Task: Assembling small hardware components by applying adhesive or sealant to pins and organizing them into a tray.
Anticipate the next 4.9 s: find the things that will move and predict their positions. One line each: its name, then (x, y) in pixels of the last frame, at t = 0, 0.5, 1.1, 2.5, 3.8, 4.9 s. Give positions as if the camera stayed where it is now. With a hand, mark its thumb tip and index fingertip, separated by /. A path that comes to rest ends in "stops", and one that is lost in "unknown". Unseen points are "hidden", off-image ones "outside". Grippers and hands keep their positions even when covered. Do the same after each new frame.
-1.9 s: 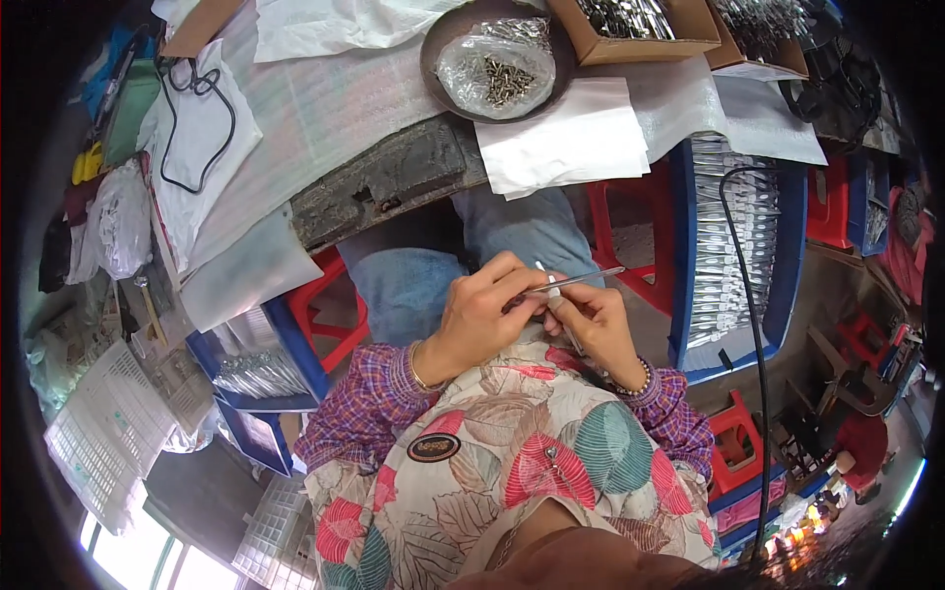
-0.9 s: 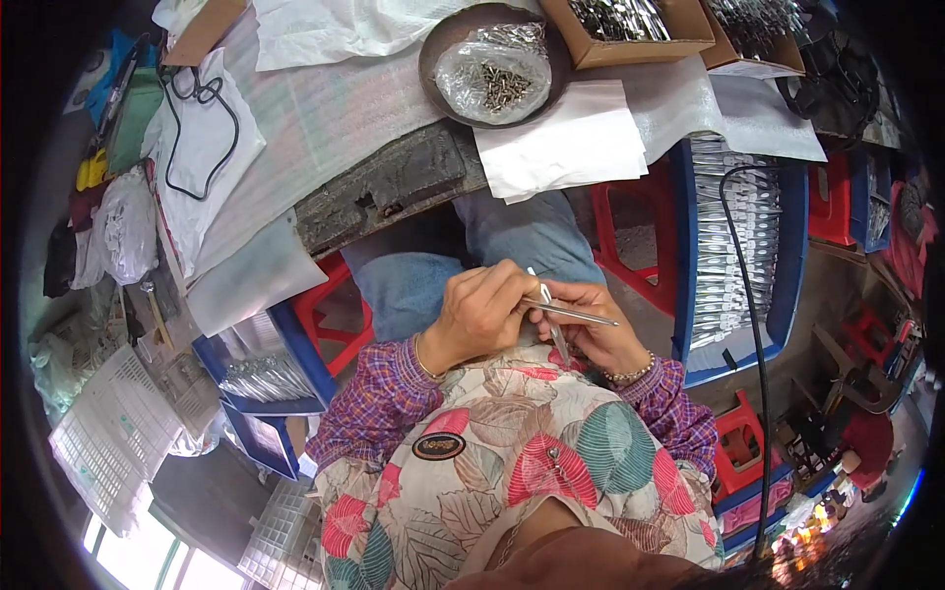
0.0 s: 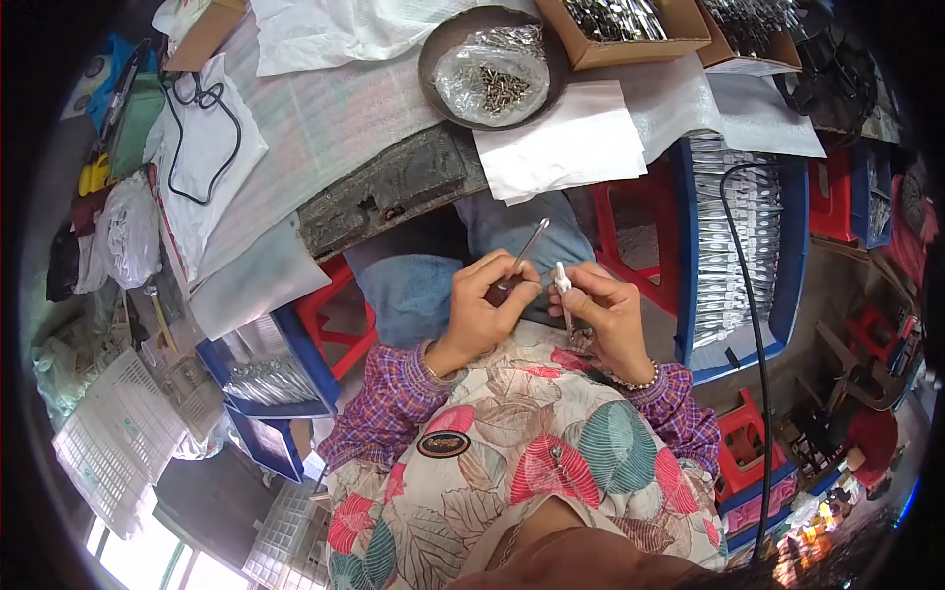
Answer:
red-handled screwdriver: (520, 260) (528, 267) (539, 285) (596, 277) (483, 214) (554, 250)
metal hardware piece with white tip: (567, 304) (553, 297) (561, 299) (619, 286) (582, 284) (568, 282)
left hand: (532, 284)/(528, 280) (534, 291)/(532, 282) (538, 295)/(538, 290) (575, 267)/(590, 257) (524, 241)/(526, 234) (554, 282)/(547, 274)
right hand: (561, 296)/(551, 276) (555, 305)/(551, 280) (559, 309)/(557, 283) (620, 279)/(614, 259) (577, 279)/(564, 254) (574, 293)/(568, 264)

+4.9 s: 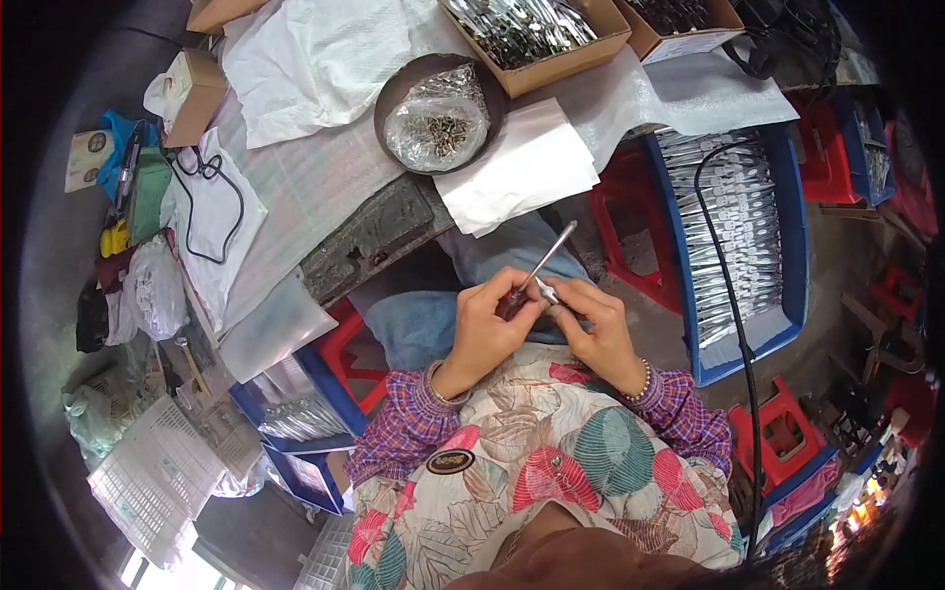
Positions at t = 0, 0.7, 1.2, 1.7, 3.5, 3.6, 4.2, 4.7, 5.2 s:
red-handled screwdriver: (534, 271) (545, 280) (528, 272) (495, 332) (507, 327) (506, 331) (506, 325) (503, 329) (500, 334)
metal hardware piece with white tip: (552, 299) (556, 303) (570, 309) (593, 291) (587, 286) (585, 285) (577, 285) stops
left hand: (539, 302)/(530, 295) (540, 304)/(534, 284) (516, 304)/(515, 276) (483, 362)/(484, 328) (476, 335)/(487, 307) (481, 343)/(494, 319) (483, 350)/(494, 329) (477, 352)/(485, 322) (478, 336)/(496, 324)
right hand: (561, 309)/(550, 282) (558, 312)/(549, 292) (564, 301)/(546, 288) (586, 285)/(573, 277) (580, 286)/(580, 265) (578, 287)/(579, 267) (572, 292)/(571, 270) (572, 294)/(571, 272) (568, 297)/(569, 278)

